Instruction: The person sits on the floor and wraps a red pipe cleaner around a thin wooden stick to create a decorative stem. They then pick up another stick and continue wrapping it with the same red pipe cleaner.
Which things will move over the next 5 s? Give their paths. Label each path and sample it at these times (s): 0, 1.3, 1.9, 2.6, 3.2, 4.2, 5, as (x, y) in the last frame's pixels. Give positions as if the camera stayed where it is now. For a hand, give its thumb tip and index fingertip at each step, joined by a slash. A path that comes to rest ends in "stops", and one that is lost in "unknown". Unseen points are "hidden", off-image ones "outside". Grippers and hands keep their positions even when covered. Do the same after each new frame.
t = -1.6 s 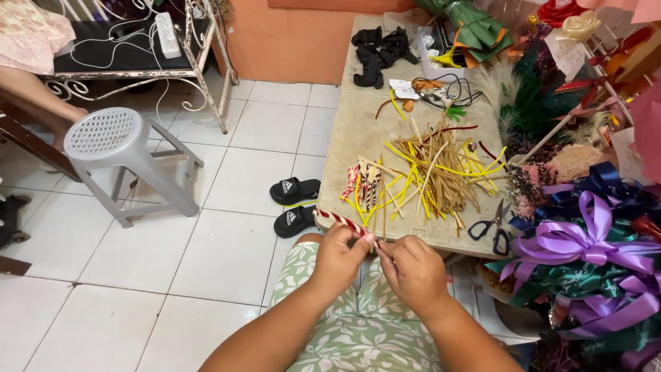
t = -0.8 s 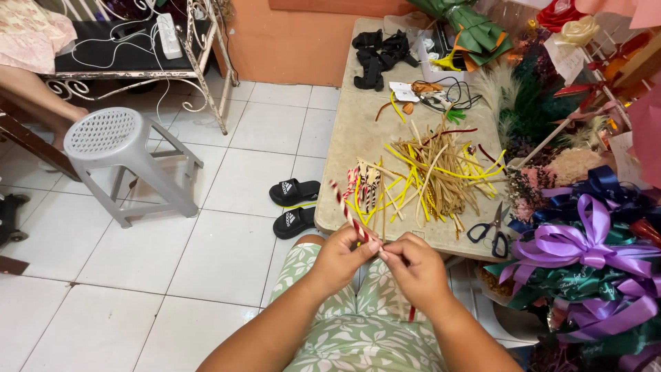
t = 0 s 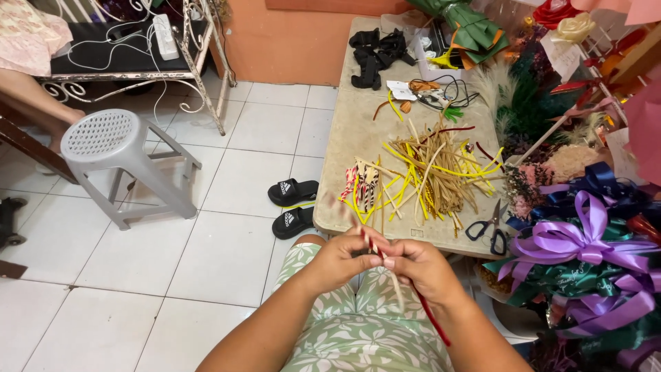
red and cream twisted pipe cleaners: (375, 248) (359, 238) (356, 232) (346, 219) (341, 204) (330, 215) (315, 203)
left hand: (381, 260)/(390, 252) (379, 256)/(385, 253) (380, 255)/(386, 253) (375, 242)/(376, 240) (373, 241)/(374, 241) (379, 262)/(386, 252) (379, 247)/(379, 249)
right hand: (384, 262)/(391, 263) (383, 261)/(381, 262) (383, 262)/(384, 264) (379, 257)/(380, 258) (379, 257)/(379, 252) (383, 263)/(388, 263) (381, 259)/(383, 261)

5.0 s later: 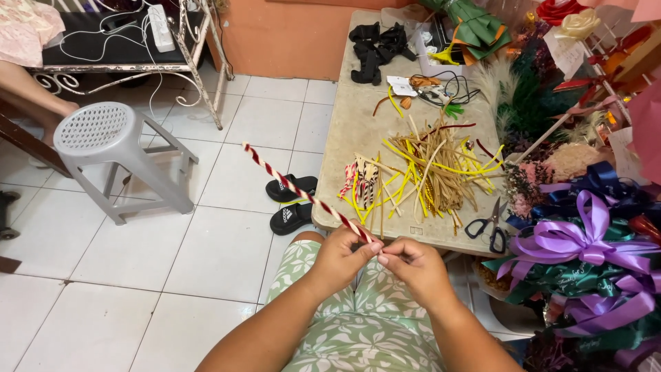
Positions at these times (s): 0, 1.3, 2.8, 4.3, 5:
red and cream twisted pipe cleaners: (315, 200) (300, 213) (297, 214) (305, 241) (332, 249)
left hand: (380, 245)/(379, 247) (379, 250)/(382, 249) (379, 250)/(381, 248) (386, 262)/(387, 248) (370, 256)/(366, 266)
right hand: (381, 257)/(383, 259) (383, 257)/(385, 258) (384, 263)/(389, 254) (395, 257)/(397, 260) (379, 265)/(378, 264)

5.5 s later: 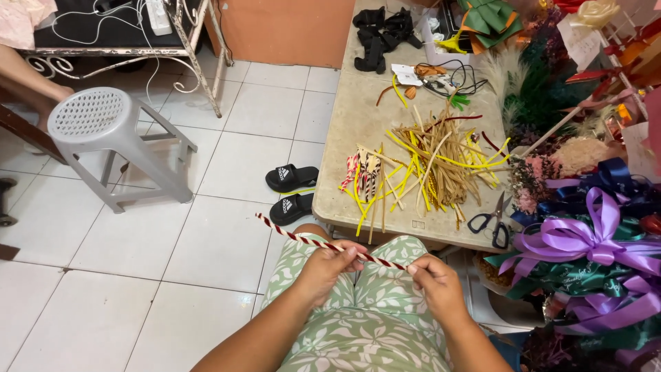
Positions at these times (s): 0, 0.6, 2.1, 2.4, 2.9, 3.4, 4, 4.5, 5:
red and cream twisted pipe cleaners: (333, 247) (346, 257) (294, 232) (302, 226) (344, 234) (365, 245) (377, 242) stops
short cream pipe cleaner: (404, 193) (404, 193) (404, 193) (430, 200) (387, 244) (370, 233) stops
left hand: (356, 249)/(364, 251) (343, 256)/(348, 253) (288, 232)/(291, 230) (294, 227)/(300, 223) (357, 236)/(361, 230) (372, 246)/(374, 243) stops
right hand: (411, 267)/(411, 277) (431, 259)/(423, 260) (401, 206)/(398, 204) (426, 205)/(425, 197) (411, 231)/(415, 224) (379, 250)/(395, 198) (387, 246)/(389, 211) stops

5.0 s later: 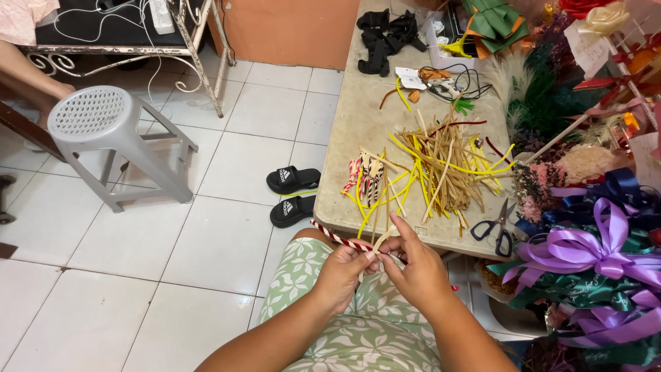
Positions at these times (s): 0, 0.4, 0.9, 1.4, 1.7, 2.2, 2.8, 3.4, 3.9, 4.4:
red and cream twisted pipe cleaners: (376, 253) (376, 251) (376, 251) (374, 253) (383, 253) (373, 249) (373, 251) (380, 258) (381, 262) (385, 286)
short cream pipe cleaner: (375, 249) (374, 247) (373, 248) (372, 254) (366, 246) (367, 248) (370, 251) (378, 276) (375, 277) (391, 308)
left hand: (372, 253)/(373, 249) (369, 252)/(370, 249) (370, 251)/(369, 249) (372, 252)/(371, 251) (364, 244)/(363, 246) (368, 247)/(365, 244) (369, 252)/(368, 250) (377, 259)/(376, 259) (378, 265)/(380, 261) (374, 285)/(374, 279)
right hand: (386, 259)/(393, 215) (388, 259)/(398, 214) (382, 256)/(394, 213) (396, 246)/(412, 203) (454, 239)/(480, 200) (380, 257)/(372, 244) (384, 255)/(376, 247) (384, 260)/(382, 268) (384, 261)/(387, 271) (385, 283)/(393, 292)

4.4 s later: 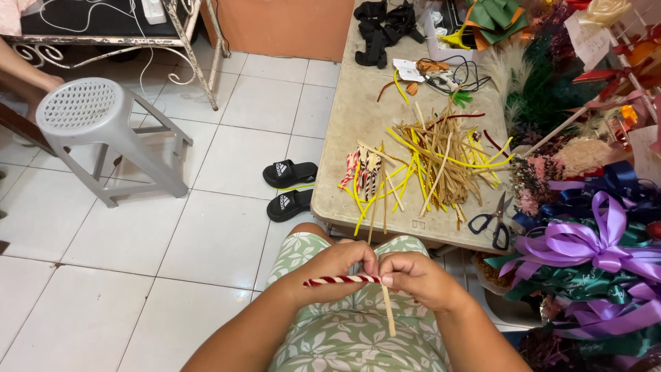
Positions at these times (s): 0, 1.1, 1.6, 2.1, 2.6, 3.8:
red and cream twisted pipe cleaners: (382, 280) (379, 264) (388, 251) (383, 268) (365, 265) (320, 213)
short cream pipe cleaner: (387, 303) (378, 259) (383, 270) (380, 267) hidden (313, 235)
left hand: (371, 279)/(371, 273) (374, 261)/(374, 261) (361, 268)/(359, 262) (382, 272)/(381, 272) (362, 267)/(353, 284) (308, 220)/(320, 221)
right hand: (382, 277)/(390, 287) (385, 263)/(383, 266) (397, 259)/(395, 252) (390, 268)/(383, 264) (373, 270)/(366, 262) (424, 226)/(415, 226)

